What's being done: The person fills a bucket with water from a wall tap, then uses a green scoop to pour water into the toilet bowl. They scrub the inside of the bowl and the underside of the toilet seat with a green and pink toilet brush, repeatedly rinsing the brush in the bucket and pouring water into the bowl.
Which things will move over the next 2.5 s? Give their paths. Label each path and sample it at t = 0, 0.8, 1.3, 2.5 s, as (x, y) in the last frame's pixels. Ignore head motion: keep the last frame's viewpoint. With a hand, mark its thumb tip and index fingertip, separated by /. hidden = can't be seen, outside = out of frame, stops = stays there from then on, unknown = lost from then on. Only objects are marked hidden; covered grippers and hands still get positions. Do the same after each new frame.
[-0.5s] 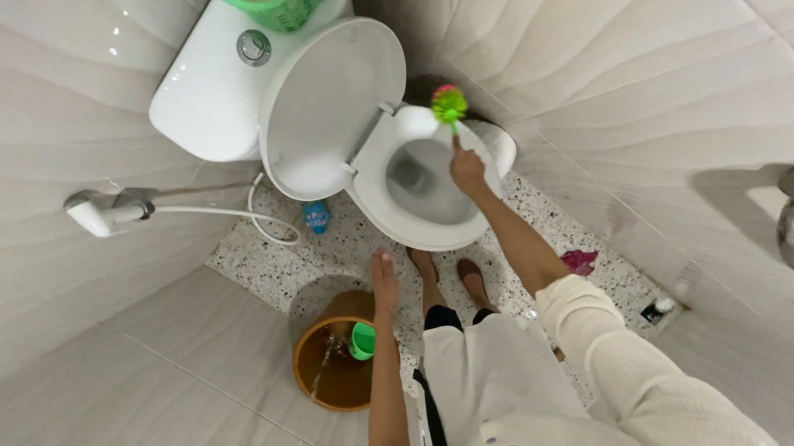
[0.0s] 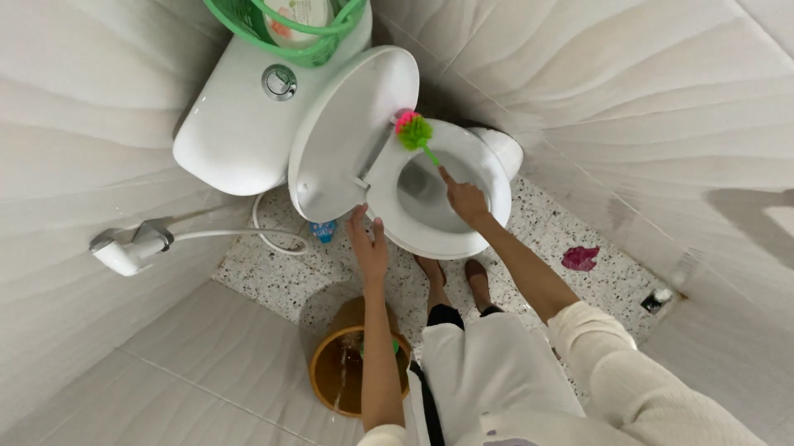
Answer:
green and pink toilet brush: (423, 145) (393, 173) (450, 152) (570, 209)
left hand: (374, 220)/(363, 206) (318, 170)/(281, 154) (345, 218)/(299, 206) (520, 314)/(503, 306)
right hand: (450, 192)/(446, 163) (419, 216)/(411, 194) (477, 199)/(472, 173) (607, 202)/(596, 191)

